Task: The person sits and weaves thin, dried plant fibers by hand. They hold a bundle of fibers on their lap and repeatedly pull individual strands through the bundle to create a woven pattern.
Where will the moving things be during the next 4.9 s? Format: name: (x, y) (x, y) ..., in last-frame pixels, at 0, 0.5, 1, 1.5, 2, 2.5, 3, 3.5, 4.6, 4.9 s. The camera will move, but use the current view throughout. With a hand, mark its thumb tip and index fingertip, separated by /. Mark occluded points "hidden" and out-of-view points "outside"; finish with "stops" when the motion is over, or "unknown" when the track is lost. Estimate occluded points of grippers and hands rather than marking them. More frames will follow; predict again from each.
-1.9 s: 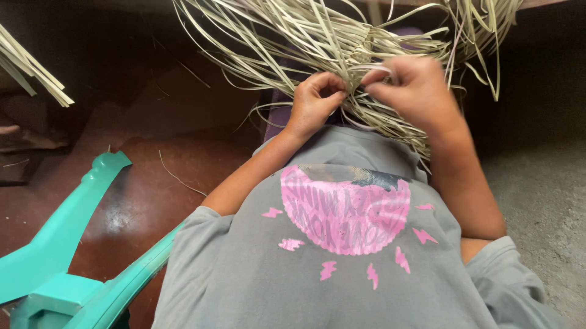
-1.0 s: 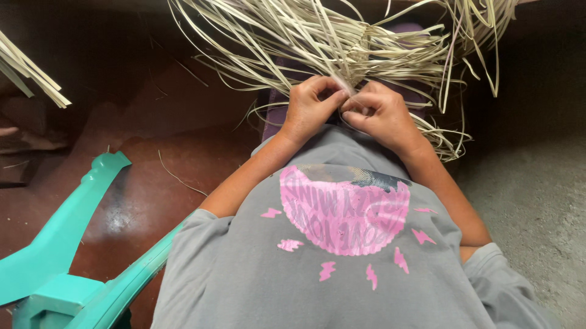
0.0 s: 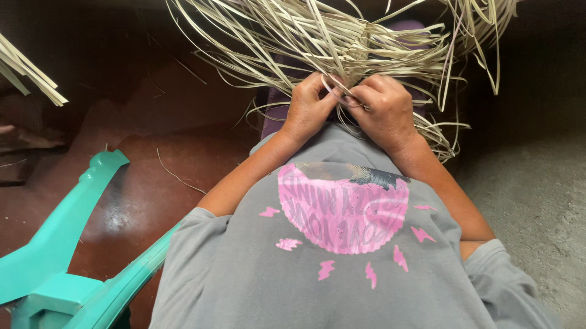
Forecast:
right hand: (349, 95)/(354, 96) (357, 92)/(354, 89) (353, 92)/(355, 80) (343, 128)/(347, 120) (346, 89)/(354, 105) (350, 86)/(352, 81) (355, 76)/(368, 81) (353, 99)/(350, 95) (343, 87)/(351, 86) (338, 86)/(347, 80)

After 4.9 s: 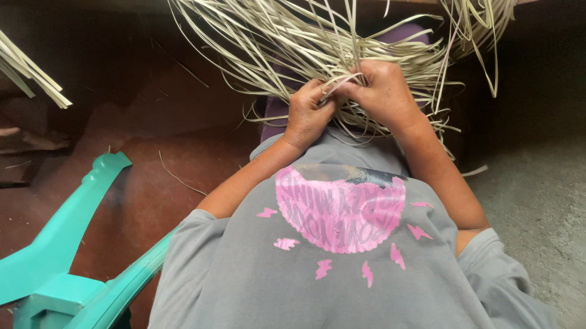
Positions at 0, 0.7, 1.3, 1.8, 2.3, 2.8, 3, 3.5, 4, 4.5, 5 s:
left hand: (338, 96)/(344, 83) (338, 93)/(337, 90) (342, 97)/(340, 90) (341, 92)/(338, 93) (343, 96)/(341, 90) (340, 94)/(339, 90) (339, 95)/(338, 93) (340, 95)/(334, 94) (346, 83)/(329, 88) (292, 3)/outside (296, 107)/(281, 133)
right hand: (336, 88)/(345, 83) (352, 103)/(359, 103) (349, 92)/(349, 86) (345, 84)/(343, 82) (355, 80)/(358, 73) (348, 72)/(359, 75) (341, 78)/(360, 79) (352, 115)/(362, 96) (329, 129)/(348, 114) (351, 120)/(351, 119) (366, 119)/(360, 116)

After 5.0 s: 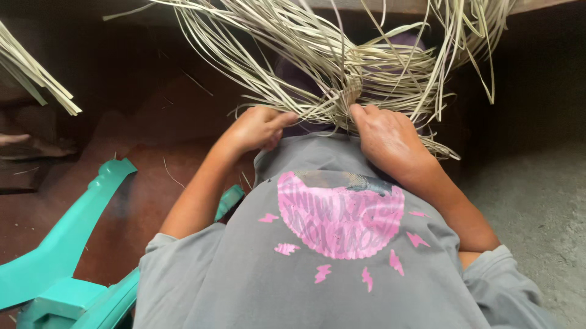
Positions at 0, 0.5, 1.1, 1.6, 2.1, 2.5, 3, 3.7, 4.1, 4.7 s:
partly woven bundle of dried plant fibers: (350, 69) (349, 70) (348, 69) (348, 67) (343, 60) (348, 66) (354, 62) (350, 60) (354, 66) (348, 58)
left hand: (296, 111)/(282, 137) (338, 118)/(346, 120) (300, 96)/(285, 69) (341, 88)/(338, 80) (341, 89)/(345, 86) (342, 86)/(350, 64) (353, 81)/(349, 72) (357, 82)/(355, 72) (326, 80)/(314, 60) (338, 68)/(334, 84)
right hand: (366, 122)/(360, 118) (361, 120)/(358, 119) (365, 127)/(359, 123) (465, 141)/(472, 154) (347, 89)/(347, 83) (556, 62)/(561, 72) (391, 94)/(385, 86) (350, 82)/(356, 83) (318, 115)/(286, 111) (350, 80)/(348, 78)

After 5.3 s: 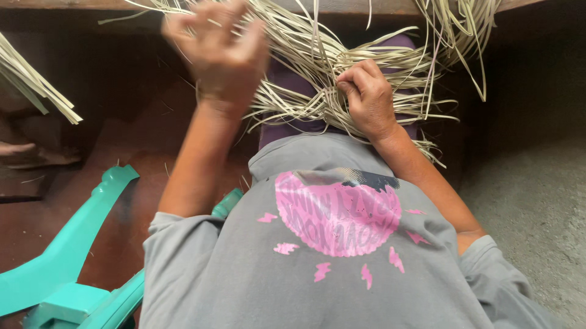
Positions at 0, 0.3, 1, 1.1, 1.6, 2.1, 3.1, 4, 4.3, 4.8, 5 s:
left hand: (241, 27)/(253, 28) (32, 13)/(29, 15) (343, 74)/(338, 76) (344, 73)/(341, 70) (349, 77)/(344, 77) (136, 30)/(138, 23) (327, 94)/(324, 93) (340, 88)/(338, 85) (336, 89)/(336, 88) (332, 89)/(332, 88) (333, 87)/(332, 83)
right hand: (342, 81)/(340, 83) (341, 83)/(339, 86) (345, 80)/(345, 79) (346, 79)/(346, 78) (346, 79)/(349, 82) (334, 89)/(334, 86) (330, 112)/(338, 103) (342, 70)/(346, 71) (344, 65)/(351, 67) (341, 89)/(345, 89) (339, 94)/(345, 92)

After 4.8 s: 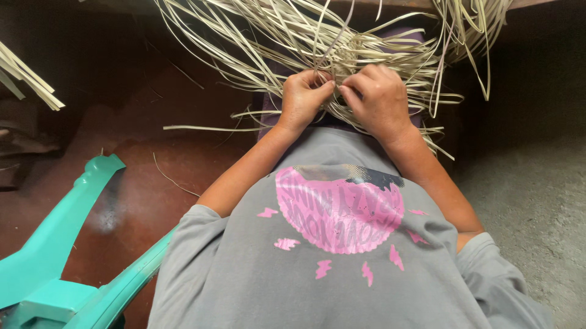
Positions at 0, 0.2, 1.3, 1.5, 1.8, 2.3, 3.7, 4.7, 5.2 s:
left hand: (333, 84)/(333, 84) (334, 83)/(333, 78) (316, 89)/(317, 90) (317, 89)/(317, 85) (316, 88)/(319, 80) (315, 92)/(321, 82) (329, 94)/(332, 95) (336, 99)/(339, 94) (335, 106)/(333, 106)
right hand: (343, 85)/(348, 85) (340, 90)/(346, 88) (331, 77)/(331, 76) (325, 83)/(326, 78) (330, 81)/(332, 81) (333, 83)/(330, 83) (336, 118)/(339, 115) (344, 117)/(341, 114) (335, 90)/(329, 88)

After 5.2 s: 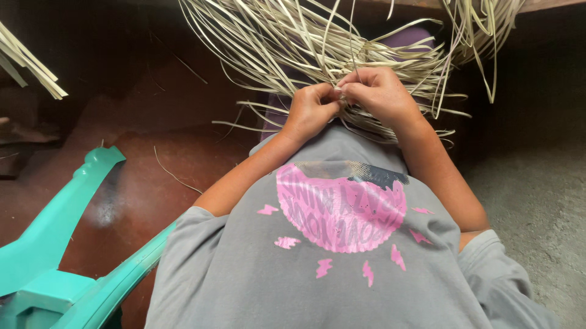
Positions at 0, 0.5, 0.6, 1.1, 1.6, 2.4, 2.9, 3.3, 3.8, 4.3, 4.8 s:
left hand: (342, 105)/(339, 104) (344, 100)/(342, 102) (347, 101)/(343, 103) (341, 99)/(339, 93) (345, 99)/(348, 91) (341, 101)/(340, 99) (344, 100)/(342, 101) (343, 98)/(343, 96) (341, 99)/(343, 93) (346, 100)/(336, 101) (344, 95)/(337, 98)
right hand: (344, 88)/(337, 87) (339, 89)/(340, 84) (341, 83)/(345, 80) (347, 137)/(352, 134) (360, 108)/(359, 108) (352, 100)/(353, 104) (350, 98)/(352, 92) (349, 118)/(362, 117) (352, 106)/(361, 113) (347, 103)/(351, 100) (339, 89)/(357, 90)

